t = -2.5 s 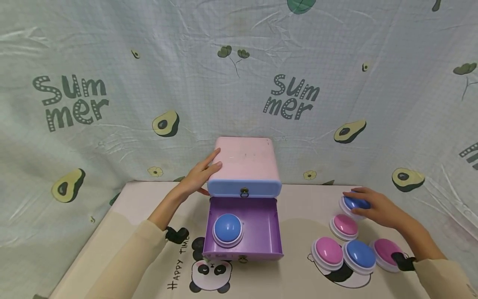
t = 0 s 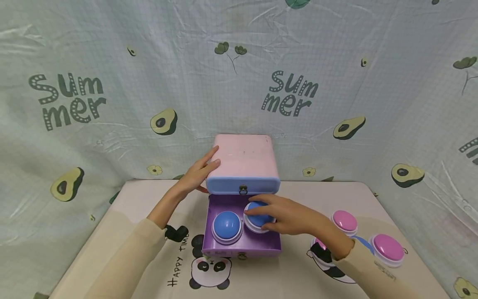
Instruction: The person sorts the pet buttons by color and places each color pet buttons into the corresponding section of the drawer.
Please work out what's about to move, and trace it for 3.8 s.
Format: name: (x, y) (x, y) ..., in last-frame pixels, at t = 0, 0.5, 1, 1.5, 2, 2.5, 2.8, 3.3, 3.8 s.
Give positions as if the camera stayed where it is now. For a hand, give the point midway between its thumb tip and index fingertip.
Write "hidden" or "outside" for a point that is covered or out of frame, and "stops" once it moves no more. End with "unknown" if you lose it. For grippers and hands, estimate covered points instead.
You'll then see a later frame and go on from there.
blue pet button: (258, 216) (255, 215) (254, 213) (254, 212) (252, 208) stops
right hand: (250, 222) (246, 220) (246, 218) (251, 218) (250, 215) (250, 215) (256, 212) (291, 206) (327, 219)

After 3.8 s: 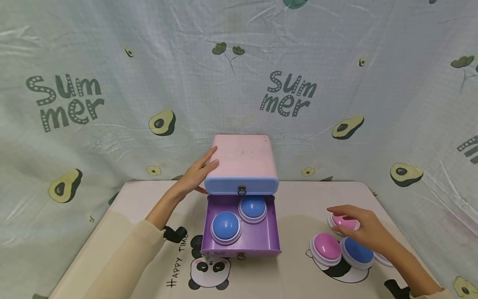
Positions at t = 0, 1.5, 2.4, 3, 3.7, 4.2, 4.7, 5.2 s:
blue pet button: (358, 252) (358, 253) (354, 235) (325, 218) (281, 219) (265, 228) (261, 231) (259, 230)
right hand: (326, 219) (345, 254) (341, 235) (312, 219) (273, 218) (256, 228) (250, 231) (250, 229)

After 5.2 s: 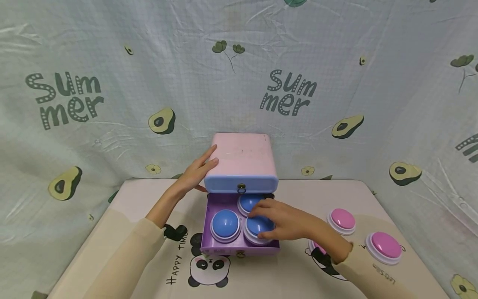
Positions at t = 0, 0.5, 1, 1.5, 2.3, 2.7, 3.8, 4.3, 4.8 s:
right hand: (250, 228) (251, 229) (249, 235) (248, 232) (249, 229) (249, 235) (244, 270) (242, 266) (235, 264)

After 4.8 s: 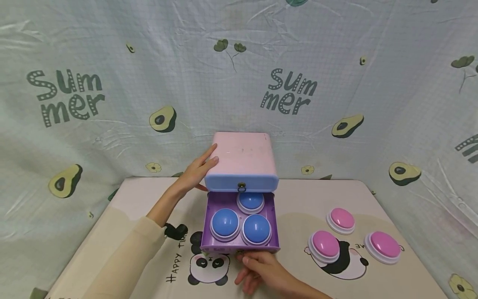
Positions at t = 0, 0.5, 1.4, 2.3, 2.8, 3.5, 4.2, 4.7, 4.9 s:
purple plastic drawer: (240, 223) (240, 223) (240, 221) (240, 216) (240, 213) (241, 207) (241, 202) stops
right hand: (235, 262) (231, 258) (231, 253) (231, 241) (231, 231) (232, 220) (233, 211) (234, 206) (234, 206)

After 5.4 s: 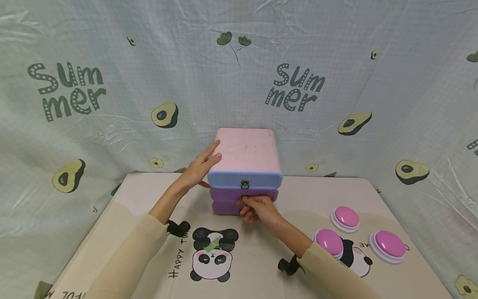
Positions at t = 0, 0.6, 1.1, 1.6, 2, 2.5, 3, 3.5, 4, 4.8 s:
right hand: (237, 202) (237, 204) (238, 206) (242, 213) (244, 217) (241, 217) (235, 215) (233, 216) (236, 218) (237, 220)

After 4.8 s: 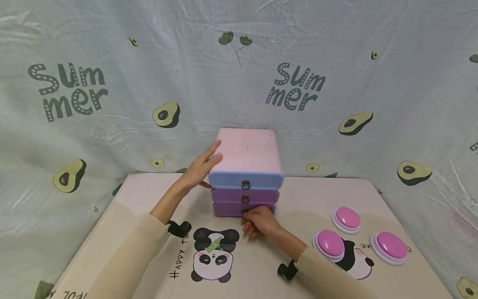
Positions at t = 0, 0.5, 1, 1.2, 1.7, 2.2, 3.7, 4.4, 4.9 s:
purple plastic drawer: (243, 210) (244, 210) (244, 211) (244, 214) (244, 221) (245, 231) (244, 236) stops
right hand: (239, 219) (240, 220) (241, 223) (241, 226) (241, 243) (242, 264) (240, 284) (255, 279) (303, 221)

